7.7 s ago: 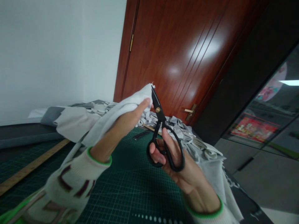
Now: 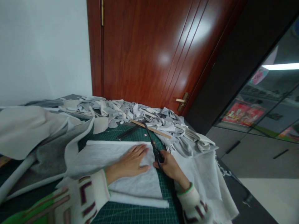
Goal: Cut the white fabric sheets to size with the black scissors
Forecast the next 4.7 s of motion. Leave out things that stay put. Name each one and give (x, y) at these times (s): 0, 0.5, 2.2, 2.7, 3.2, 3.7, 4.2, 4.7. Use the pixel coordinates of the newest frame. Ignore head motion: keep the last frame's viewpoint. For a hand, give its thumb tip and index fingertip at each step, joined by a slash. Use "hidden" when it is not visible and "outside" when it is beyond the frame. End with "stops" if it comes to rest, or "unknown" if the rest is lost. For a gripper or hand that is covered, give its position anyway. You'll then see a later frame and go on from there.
black scissors: (155, 149) (164, 143) hidden hidden (170, 185) (168, 184) (166, 181) (165, 181)
left hand: (148, 169)/(148, 151) (146, 175)/(147, 154) (146, 181)/(145, 151) stops
right hand: (156, 164)/(160, 160) (164, 159)/(163, 156) unknown

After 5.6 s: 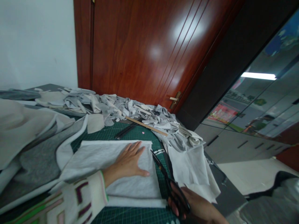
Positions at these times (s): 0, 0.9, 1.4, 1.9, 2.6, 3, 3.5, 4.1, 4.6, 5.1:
black scissors: (167, 177) (163, 175) (162, 172) (161, 174) (161, 176) (159, 173) (159, 171) (158, 171) (158, 173) (159, 170)
right hand: (172, 181)/(169, 209) (165, 176)/(161, 200) (164, 175)/(161, 198) (162, 176)/(160, 199) (157, 193)/(159, 192) (160, 177)/(157, 188) (159, 172)/(156, 185) (160, 173)/(158, 185) (160, 175)/(158, 187) (160, 171)/(158, 183)

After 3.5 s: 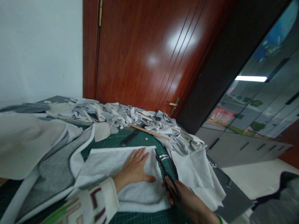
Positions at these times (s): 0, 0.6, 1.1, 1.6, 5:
white fabric sheet: (122, 178) (122, 179) (122, 180) (122, 178) (126, 170)
left hand: (155, 182)/(150, 155) (155, 183)/(149, 155) (154, 184)/(149, 155) (155, 182)/(150, 155) (150, 155)/(152, 151)

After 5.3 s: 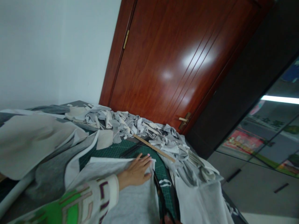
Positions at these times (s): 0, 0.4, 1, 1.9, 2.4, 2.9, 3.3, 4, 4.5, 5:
black scissors: hidden (164, 203) (165, 205) (163, 203) (161, 197) (162, 199) (161, 199) (161, 195) stops
white fabric sheet: (121, 192) (123, 198) (123, 200) (122, 199) stops
left hand: (151, 175)/(153, 163) (154, 185)/(153, 161) (156, 185)/(154, 160) stops

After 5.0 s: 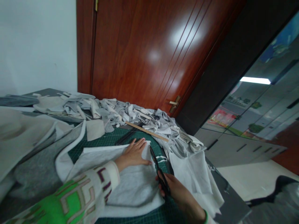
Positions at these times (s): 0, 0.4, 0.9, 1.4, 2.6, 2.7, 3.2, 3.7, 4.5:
left hand: (152, 165)/(148, 143) (151, 166)/(148, 143) (150, 166)/(147, 144) (151, 166)/(148, 144) (152, 165)/(147, 143) (151, 165)/(147, 143) (150, 163)/(146, 143) (149, 160)/(147, 143) (144, 151)/(146, 147)
right hand: (160, 170)/(158, 181) (159, 168)/(157, 179) (159, 167)/(157, 178) (159, 169)/(157, 180) (156, 164)/(157, 175) (156, 163)/(157, 175) (158, 165)/(156, 175) (158, 166)/(156, 176) (158, 167)/(155, 177)

